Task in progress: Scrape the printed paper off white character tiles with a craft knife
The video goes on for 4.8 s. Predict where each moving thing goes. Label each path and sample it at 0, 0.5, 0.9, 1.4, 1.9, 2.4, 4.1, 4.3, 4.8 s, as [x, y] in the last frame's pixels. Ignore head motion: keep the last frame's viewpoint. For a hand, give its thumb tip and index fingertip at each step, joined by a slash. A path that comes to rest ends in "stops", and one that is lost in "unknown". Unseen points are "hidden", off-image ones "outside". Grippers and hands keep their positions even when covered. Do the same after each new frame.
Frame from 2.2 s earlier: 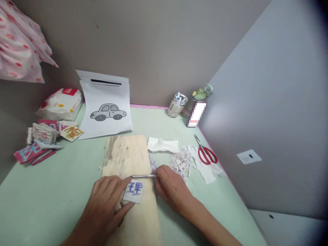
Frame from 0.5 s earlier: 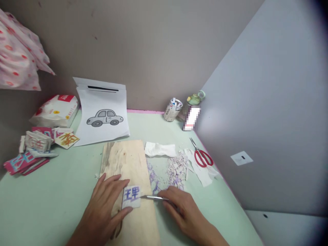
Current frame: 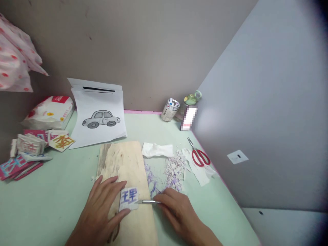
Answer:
white tile with blue character: [129, 199] [129, 199] [129, 200] [129, 199] [127, 190] [134, 193] hidden [128, 206] [129, 207]
silver craft knife: [153, 202] [150, 204] [146, 205] [153, 202] [159, 180] [151, 183] [150, 167] [153, 172] [153, 205]
left hand: [126, 208]/[125, 185] [126, 208]/[125, 184] [125, 209]/[128, 192] [123, 211]/[130, 200] [121, 185]/[127, 181] [131, 194]/[132, 187] unknown
right hand: [161, 204]/[152, 202] [158, 206]/[149, 203] [157, 212]/[145, 204] [161, 203]/[149, 198] [159, 183]/[156, 187] [141, 191]/[143, 191] [149, 167]/[144, 177] [155, 171]/[148, 176] [156, 207]/[146, 203]

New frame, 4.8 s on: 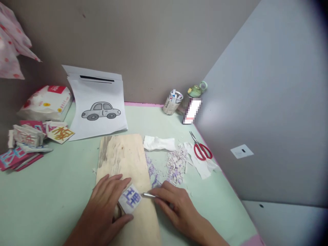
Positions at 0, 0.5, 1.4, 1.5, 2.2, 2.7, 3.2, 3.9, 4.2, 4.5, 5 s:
silver craft knife: [155, 197] [150, 204] [151, 197] [150, 195] [148, 193] [147, 192] [155, 186] [138, 194] [140, 185] [140, 184] [151, 182]
left hand: [130, 211]/[131, 181] [132, 205]/[130, 185] [125, 202]/[130, 183] [124, 202]/[130, 183] [124, 203]/[133, 188] [124, 203]/[133, 188] [124, 203]/[133, 189] [125, 204]/[133, 189] [125, 203]/[132, 188] [124, 203]/[133, 187] [125, 202]/[133, 189]
right hand: [157, 199]/[147, 195] [156, 214]/[148, 207] [162, 206]/[152, 199] [159, 204]/[150, 197] [156, 203]/[147, 195] [155, 203]/[146, 194] [159, 195]/[152, 183] [140, 193]/[132, 186] [140, 186]/[134, 188] [141, 185]/[137, 188] [149, 185]/[150, 193]

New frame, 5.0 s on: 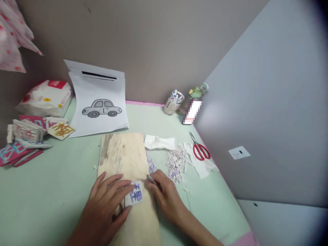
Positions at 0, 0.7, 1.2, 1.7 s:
silver craft knife: [152, 180] [144, 188] [144, 183] [142, 189]
right hand: [150, 183]/[151, 191] [144, 186]/[136, 185] [145, 185]/[142, 189] [144, 187]/[136, 187]

